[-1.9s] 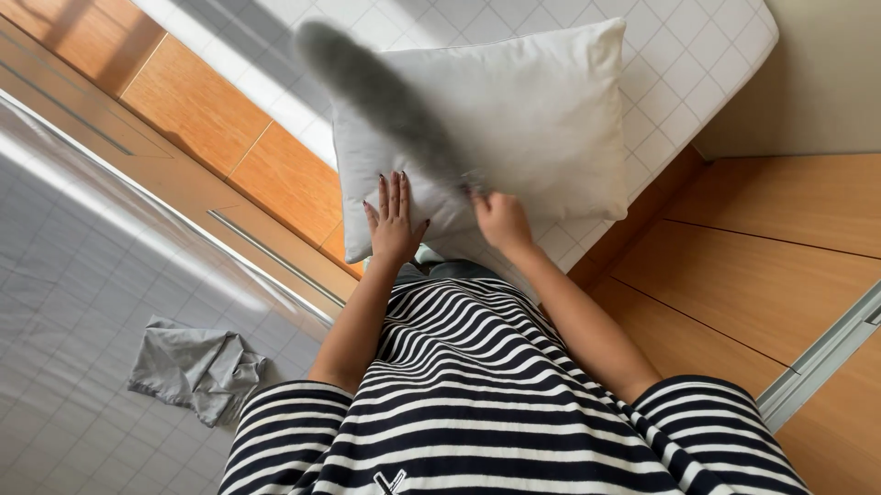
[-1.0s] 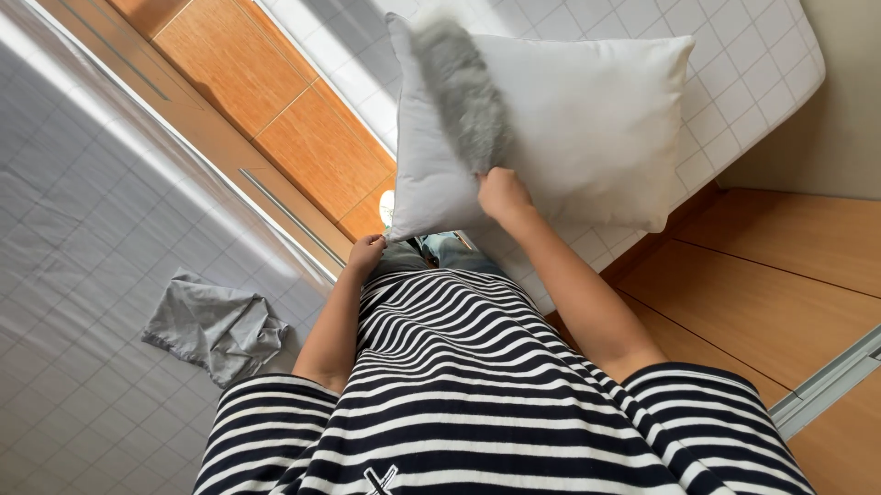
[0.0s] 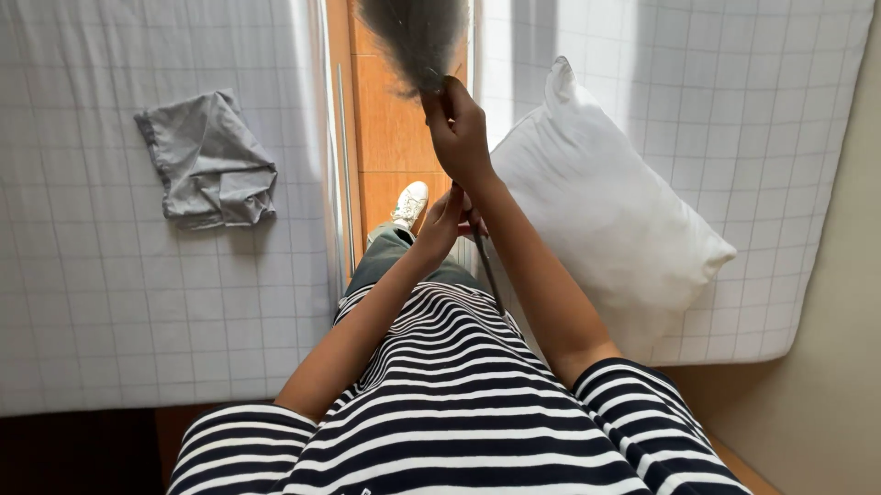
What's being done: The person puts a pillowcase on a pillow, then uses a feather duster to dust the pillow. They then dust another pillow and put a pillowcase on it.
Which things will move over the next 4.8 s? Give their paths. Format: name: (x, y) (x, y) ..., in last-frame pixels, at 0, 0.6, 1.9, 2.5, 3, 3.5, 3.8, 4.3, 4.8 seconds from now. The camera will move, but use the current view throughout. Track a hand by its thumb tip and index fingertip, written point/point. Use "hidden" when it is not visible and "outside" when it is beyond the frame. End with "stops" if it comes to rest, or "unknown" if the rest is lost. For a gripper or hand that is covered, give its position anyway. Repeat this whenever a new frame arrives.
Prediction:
grey feather duster: (420, 48) (135, 212) (168, 258) stops
grey patterned pillowcase: (209, 162) (209, 162) (199, 249) (324, 236) (387, 206) (371, 244) (370, 268) (364, 247) (386, 224)
left hand: (457, 190)/(477, 203) (186, 288)/(216, 295) (206, 286)/(233, 270) (241, 246)/(254, 223) (365, 256)/(371, 231) (349, 277)/(281, 223) (340, 292)/(349, 279) (353, 279)/(335, 282) (276, 230)/(286, 245)
right hand: (430, 91)/(432, 99) (288, 252)/(291, 248) (214, 328)/(209, 323) (431, 264)/(430, 256) (396, 237)/(393, 233) (373, 287)/(371, 280) (370, 297)/(349, 289) (365, 275)/(390, 243) (445, 235)/(438, 228)

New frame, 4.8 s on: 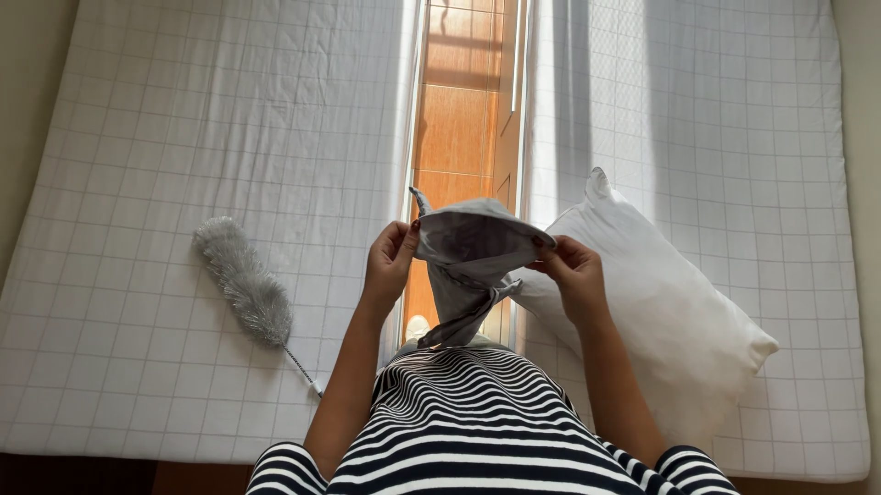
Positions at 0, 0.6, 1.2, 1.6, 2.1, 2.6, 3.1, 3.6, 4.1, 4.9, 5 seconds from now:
grey patterned pillowcase: (471, 261) (511, 272) (544, 253) (484, 213) (462, 266) (522, 272) (572, 276) (653, 314) (555, 287) (487, 298) (482, 251)
left hand: (416, 229)/(418, 245) (412, 238)/(425, 220) (365, 245)/(366, 229) (410, 215)/(414, 222) (468, 249)/(461, 231) (442, 220)/(461, 229) (501, 251)/(505, 251) (502, 232)/(516, 211) (535, 273)/(544, 264) (391, 262)/(380, 261) (389, 205)/(376, 207)
right hand: (543, 247)/(535, 244) (624, 216)/(608, 222) (717, 210)/(707, 222) (506, 249)/(518, 216) (492, 265)/(483, 256) (602, 255)/(584, 241) (670, 297)/(656, 272) outside/(873, 368) (542, 331)/(597, 268) (612, 295)/(584, 281) (633, 247)/(607, 224)

